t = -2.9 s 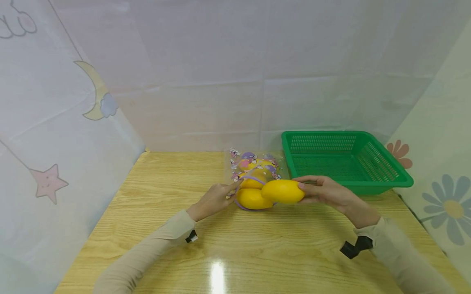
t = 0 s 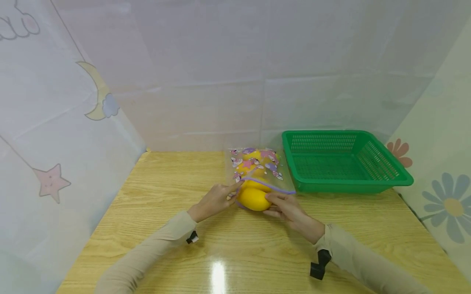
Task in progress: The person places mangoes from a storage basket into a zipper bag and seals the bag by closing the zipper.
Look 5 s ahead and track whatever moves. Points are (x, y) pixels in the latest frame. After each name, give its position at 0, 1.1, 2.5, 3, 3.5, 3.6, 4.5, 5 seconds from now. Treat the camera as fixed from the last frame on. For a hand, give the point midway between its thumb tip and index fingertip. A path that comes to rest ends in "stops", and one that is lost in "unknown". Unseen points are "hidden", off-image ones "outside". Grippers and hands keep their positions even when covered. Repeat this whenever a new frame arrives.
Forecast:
yellow mango: (255, 199) (255, 198) (256, 197) (257, 197) (257, 197) (257, 197) (257, 195) (254, 184)
left hand: (245, 190) (246, 191) (244, 191) (242, 194) (240, 194) (239, 195) (238, 195) (233, 183)
right hand: (272, 197) (270, 199) (274, 201) (283, 199) (287, 197) (288, 198) (292, 194) (293, 181)

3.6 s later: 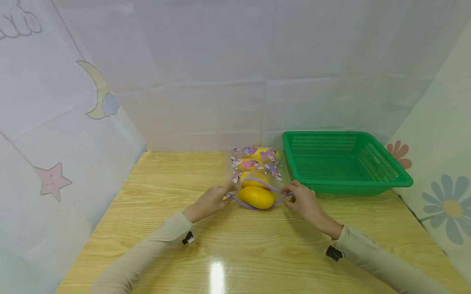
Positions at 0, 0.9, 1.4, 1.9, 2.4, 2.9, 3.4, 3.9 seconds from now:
yellow mango: (257, 198) (257, 195) (255, 184) (252, 173) (254, 169) (253, 169) (250, 167) hidden
left hand: (240, 195) (239, 196) (233, 183) (229, 173) (230, 171) (228, 169) (224, 162) unknown
right hand: (288, 198) (292, 195) (294, 182) (298, 169) (303, 165) (305, 165) (301, 159) unknown

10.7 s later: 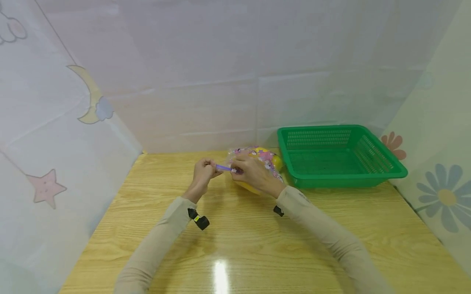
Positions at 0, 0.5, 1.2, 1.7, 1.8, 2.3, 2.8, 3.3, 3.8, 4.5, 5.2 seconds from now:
yellow mango: (247, 184) (248, 181) (241, 173) (242, 171) (243, 171) (243, 171) (244, 170) (244, 169) (245, 169) (244, 169) (247, 172)
clear cartoon-printed zipper bag with mangoes: (255, 169) (254, 167) (251, 165) stops
left hand: (220, 166) (218, 164) (215, 160) (213, 159) (212, 159) (211, 158) (210, 157) (209, 157) (208, 157) (207, 158) (212, 168)
right hand: (237, 172) (245, 175) (254, 173) (259, 170) (261, 169) (266, 168) (270, 166) (276, 164) (281, 161) (284, 159) (290, 170)

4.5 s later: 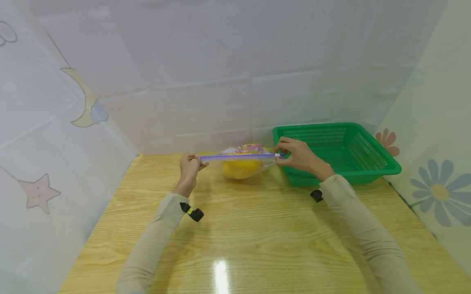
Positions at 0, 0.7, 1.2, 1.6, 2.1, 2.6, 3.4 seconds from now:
yellow mango: (241, 168) (244, 172) (247, 177) (249, 182) (251, 189) stops
clear cartoon-printed zipper bag with mangoes: (245, 160) (245, 162) (245, 165) (244, 168) (245, 173) stops
left hand: (203, 159) (209, 168) (210, 180) (209, 187) (210, 195) (212, 202) unknown
right hand: (280, 158) (286, 169) (288, 181) (288, 188) (289, 198) (289, 203) unknown

